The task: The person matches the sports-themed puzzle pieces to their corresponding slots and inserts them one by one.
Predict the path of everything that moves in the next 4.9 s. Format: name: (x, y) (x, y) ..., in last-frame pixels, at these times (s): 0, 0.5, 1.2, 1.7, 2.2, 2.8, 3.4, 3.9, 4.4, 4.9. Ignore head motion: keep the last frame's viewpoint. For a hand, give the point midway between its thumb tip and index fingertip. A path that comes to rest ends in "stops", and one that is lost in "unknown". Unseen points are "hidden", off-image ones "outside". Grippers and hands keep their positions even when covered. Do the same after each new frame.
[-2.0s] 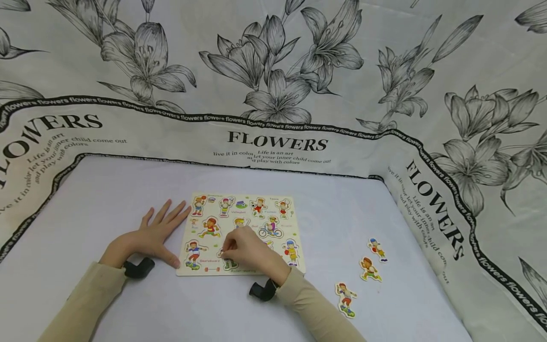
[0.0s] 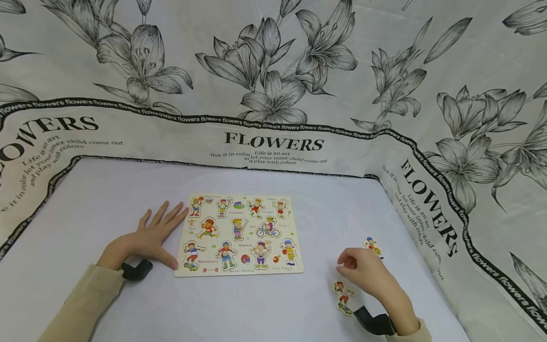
skateboarder puzzle piece: (344, 298) (344, 298) (343, 298) (343, 297) (339, 291) (323, 273) (295, 257) (272, 243) (248, 239) (225, 240)
right hand: (344, 267) (354, 285) (352, 292) (351, 291) (349, 284) (332, 267) (308, 251) (282, 241) (259, 236) (235, 237)

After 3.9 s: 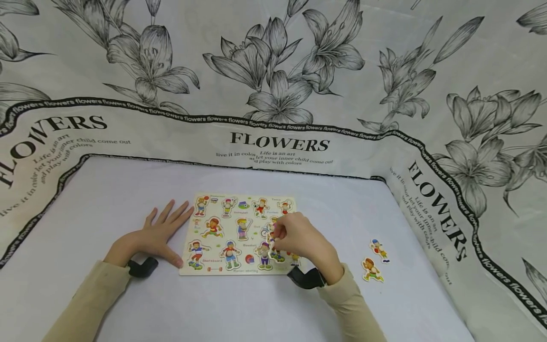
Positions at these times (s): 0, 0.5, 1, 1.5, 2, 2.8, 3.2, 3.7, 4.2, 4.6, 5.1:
skateboarder puzzle piece: (276, 244) (252, 239) (230, 240) (211, 246) (198, 254) stops
right hand: (286, 242) (263, 236) (240, 237) (221, 241) (210, 248) (209, 249) (208, 249) (208, 250) (208, 249) (207, 247) (217, 244)

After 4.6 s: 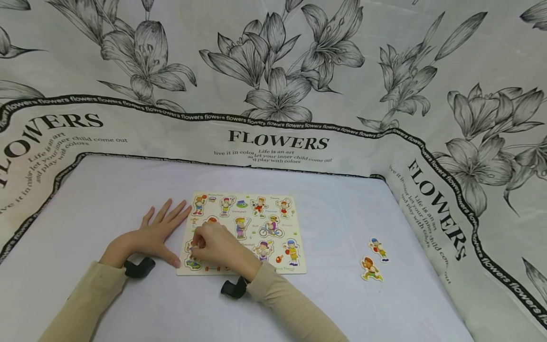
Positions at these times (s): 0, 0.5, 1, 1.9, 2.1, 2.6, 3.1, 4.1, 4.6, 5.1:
runner puzzle piece: (370, 270) (370, 270) (370, 270) (370, 270) (370, 270) (370, 270) (370, 270) (371, 269) (369, 268) (363, 257)
right hand: (205, 246) (215, 244) (240, 241) (299, 238) (311, 237) (343, 239) (369, 250) (379, 269) (378, 268) (371, 256)

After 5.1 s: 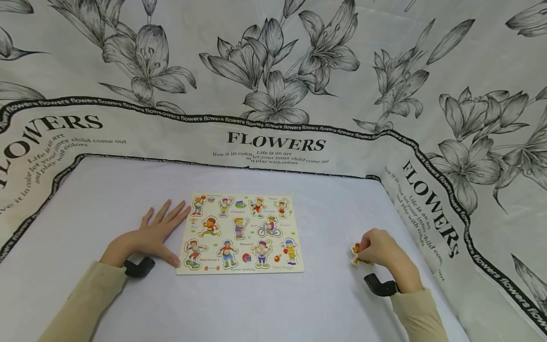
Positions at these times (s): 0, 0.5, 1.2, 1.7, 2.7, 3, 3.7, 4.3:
runner puzzle piece: (359, 255) (346, 243) (320, 223) (299, 213) (260, 208) (252, 210) (236, 215) (225, 219)
right hand: (367, 254) (353, 243) (327, 224) (307, 214) (270, 210) (260, 212) (244, 216) (235, 221)

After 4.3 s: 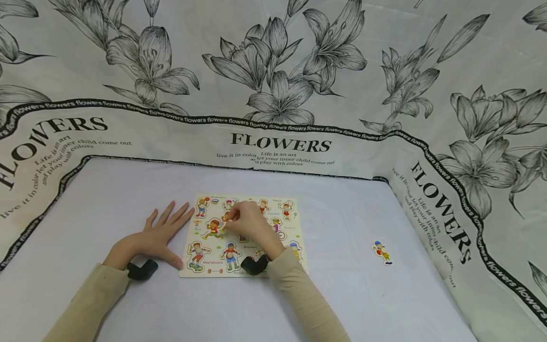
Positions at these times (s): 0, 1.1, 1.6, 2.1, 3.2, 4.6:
runner puzzle piece: (228, 222) (215, 230) stops
right hand: (238, 223) (226, 230) (225, 229) (222, 229) (221, 228) (278, 202)

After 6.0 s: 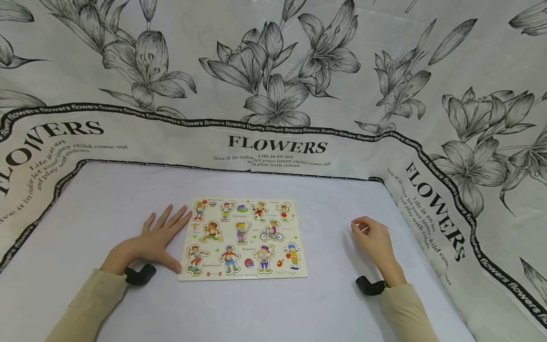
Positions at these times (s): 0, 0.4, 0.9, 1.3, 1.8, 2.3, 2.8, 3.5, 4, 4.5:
table-tennis player puzzle piece: (378, 251) (378, 251) (378, 251) (379, 251) (378, 251) (371, 248) (361, 243) (348, 239) (339, 236) (329, 234)
right hand: (360, 224) (378, 236) (386, 250) (385, 250) (384, 250) (378, 245) (368, 242) (355, 236) (346, 234) (336, 232)

